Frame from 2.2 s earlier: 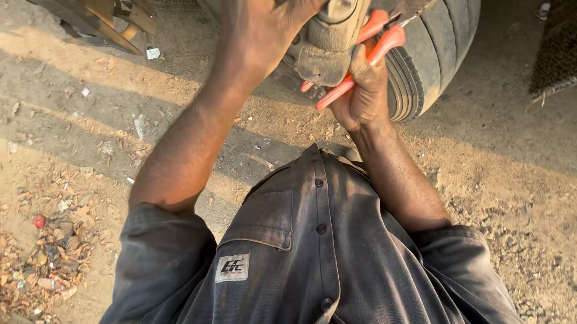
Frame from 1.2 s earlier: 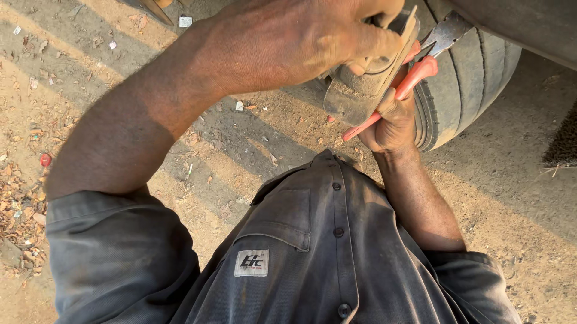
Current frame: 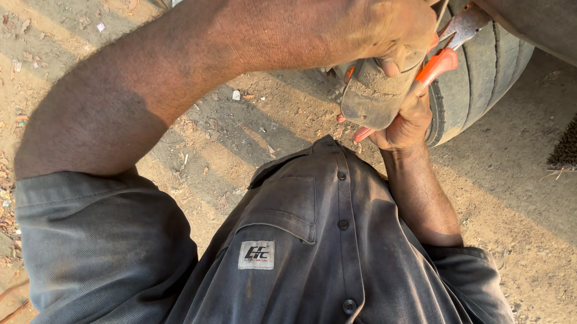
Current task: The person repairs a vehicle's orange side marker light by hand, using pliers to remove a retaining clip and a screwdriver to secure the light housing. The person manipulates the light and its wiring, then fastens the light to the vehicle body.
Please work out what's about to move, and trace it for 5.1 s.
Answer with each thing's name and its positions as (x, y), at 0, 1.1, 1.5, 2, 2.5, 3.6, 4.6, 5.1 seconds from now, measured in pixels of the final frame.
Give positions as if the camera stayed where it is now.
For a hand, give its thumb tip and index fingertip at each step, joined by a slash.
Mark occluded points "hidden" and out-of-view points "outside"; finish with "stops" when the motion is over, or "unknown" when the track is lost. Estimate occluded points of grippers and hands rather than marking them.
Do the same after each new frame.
orange side marker light: (386, 76) (401, 75) (392, 70) (332, 37) (278, 7) (288, 73) (293, 80) (284, 82)
red-handled pliers: (440, 56) (452, 68) (444, 65) hidden hidden hidden hidden hidden
bulb socket with wire: (404, 61) (420, 63) (399, 53) (345, 38) (298, 25) (313, 87) (311, 92) (303, 91)
left hand: (397, 40)/(411, 24) (400, 66)/(423, 41) (408, 91)/outside unknown
right hand: (409, 92)/(393, 52) (419, 98)/(398, 52) (412, 96)/(389, 52) unknown

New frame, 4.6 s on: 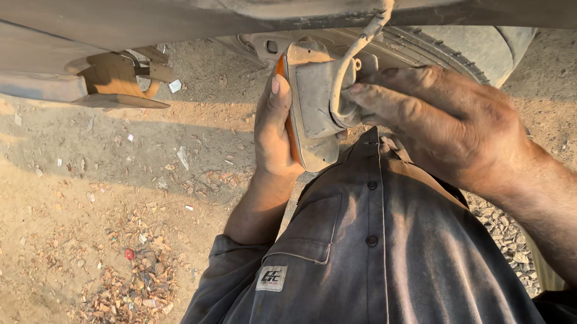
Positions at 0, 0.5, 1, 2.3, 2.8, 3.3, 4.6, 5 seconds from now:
orange side marker light: (314, 103) (303, 110) (299, 108) (291, 96) (290, 92) (281, 94) (265, 101) (276, 125)
bulb socket with wire: (347, 106) (336, 111) (331, 111) (334, 101) (330, 97) (321, 94) (313, 93) (310, 102)
left hand: (273, 82)/(316, 62) (261, 94)/(291, 69) (259, 97)/(287, 61) (249, 91)/(274, 43) (256, 82)/(270, 44) (242, 89)/(263, 52) (198, 110)/(229, 43) (299, 163)/(239, 96)
right hand: (373, 124)/(363, 96) (354, 119)/(345, 100) (360, 114)/(343, 97) (367, 116)/(342, 87) (358, 116)/(338, 79) (339, 117)/(336, 81) (327, 122)/(334, 93) (324, 123)/(327, 92)

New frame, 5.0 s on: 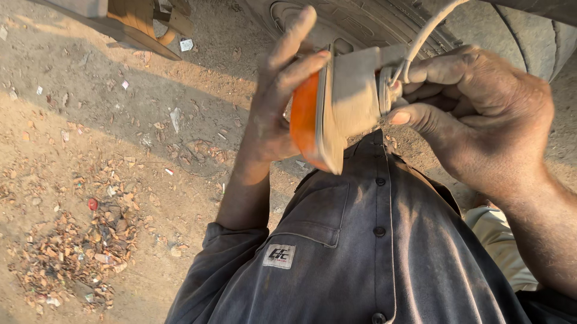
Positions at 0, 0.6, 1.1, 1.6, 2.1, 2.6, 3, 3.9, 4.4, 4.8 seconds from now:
orange side marker light: (335, 103) (320, 70) (313, 80) (289, 95) (312, 98) (304, 106) (304, 99) stops
bulb socket with wire: (388, 90) (374, 86) (365, 85) (352, 93) (359, 99) (361, 109) (357, 103) stops
left hand: (340, 145)/(317, 66) (274, 66)/(318, 53) (259, 61)/(315, 53) (233, 95)/(286, 37) (241, 95)/(302, 56) (300, 166)/(308, 73) (290, 156)/(294, 85) (284, 113)/(294, 72) (286, 103)/(297, 70) (294, 108)/(286, 69)
right hand: (393, 112)/(408, 85) (388, 105)/(400, 77) (378, 108)/(389, 77) (369, 111)/(377, 79) (369, 119)/(380, 91) (369, 124)/(377, 96) (360, 115)/(360, 99) (361, 120)/(369, 95) (359, 121)/(366, 94) (358, 114)/(367, 90)

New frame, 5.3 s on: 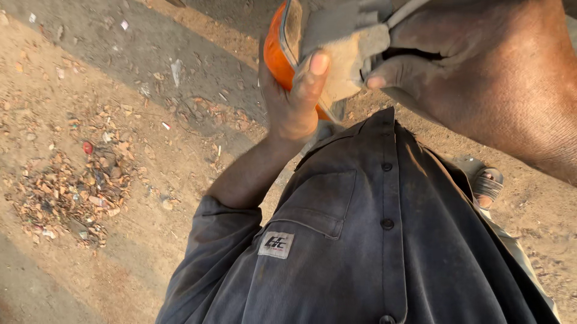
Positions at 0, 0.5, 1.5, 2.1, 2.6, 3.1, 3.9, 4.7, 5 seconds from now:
orange side marker light: (320, 52) (344, 41) (367, 45) (365, 30) (386, 68) (382, 71) (356, 53) (350, 43) (355, 35)
red-handled pliers: hidden hidden hidden (476, 91) (445, 176) (463, 174) (449, 180) (476, 205) (463, 207)
bulb socket with wire: (379, 56) (399, 54) (377, 32) (389, 10) (404, 54) (417, 57) (397, 61) (387, 67) (394, 57)
left hand: (321, 65)/(299, 23) (382, 76)/outside (351, 38)/outside (369, 8)/outside (377, 33)/(387, 44) (380, 55)/(390, 32) (346, 100)/outside (376, 110)/outside (379, 95)/outside
right hand: (370, 84)/(391, 54) (379, 92)/(409, 55) (445, 8)/outside (462, 133)/(510, 90) (437, 176)/(465, 185) (430, 179)/(489, 173) (413, 237)/(455, 188) (466, 209)/(484, 189) (466, 226)/(471, 207)

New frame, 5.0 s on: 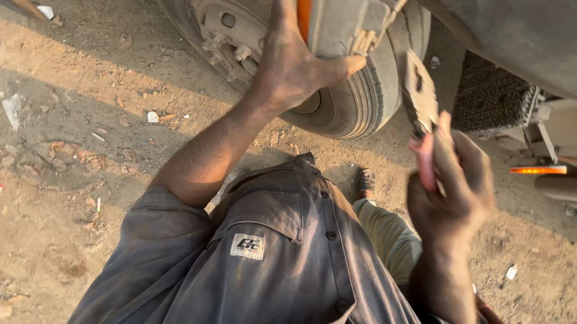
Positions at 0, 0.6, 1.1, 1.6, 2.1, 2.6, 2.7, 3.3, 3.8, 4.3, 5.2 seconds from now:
orange side marker light: (334, 25) (337, 40) (331, 39) (327, 27) (319, 32) (318, 39) (318, 38) (326, 27) outside outside outside
red-handled pliers: (426, 137) (433, 126) (407, 136) (374, 164) (400, 146) (425, 107) (427, 106) (417, 106) (436, 81) (447, 80) (435, 60)
bulb socket with wire: (364, 40) (370, 54) (362, 56) (357, 46) (353, 49) (352, 57) (350, 58) (353, 49) (361, 12) (380, 21) outside
left hand: (356, 69)/outside (362, 77)/outside (358, 74)/outside (352, 66)/outside (348, 71)/outside (343, 75)/outside (342, 77)/outside (344, 82)/outside (335, 42)/outside (314, 24)/outside (331, 34)/outside
right hand: (428, 152)/(434, 130) (455, 162)/(457, 152) (441, 173)/(431, 156) (347, 209)/(342, 186) (386, 185)/(380, 167) (454, 147)/(440, 114) (449, 145)/(440, 115) (430, 127)/(448, 108) (472, 133)/(466, 47) (468, 142)/(474, 27) (472, 141)/(437, 54)

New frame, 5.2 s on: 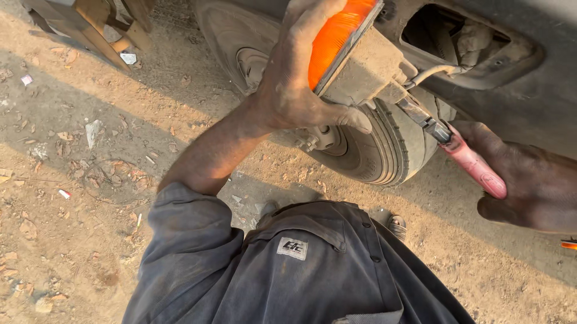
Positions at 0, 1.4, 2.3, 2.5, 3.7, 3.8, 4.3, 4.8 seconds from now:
orange side marker light: (356, 56) (345, 115) (369, 139) (364, 126) (389, 134) (385, 132) (400, 126) (413, 140)
red-handled pliers: (451, 140) (361, 41) (362, 60) (362, 60) (362, 60) (362, 60) (362, 60) (347, 79)
bulb socket with wire: (395, 90) (376, 112) (404, 126) (394, 124) (396, 121) (396, 120) (412, 115) (414, 136)
left hand: (364, 132)/(331, 8) (339, 126)/(343, 90) (365, 167)/(353, 127) (359, 155)/(354, 109) (379, 162)/(364, 118) (379, 156)/(365, 118) (330, 82)/(351, 66) (344, 89)/(366, 69)
right hand: (482, 208)/(453, 134) (354, 44)/(361, 35) (342, 153)/(412, 130) (349, 134)/(411, 128) (417, 148)/(407, 107) (420, 145)/(398, 105) (429, 137)/(401, 106) (406, 155)/(415, 128)

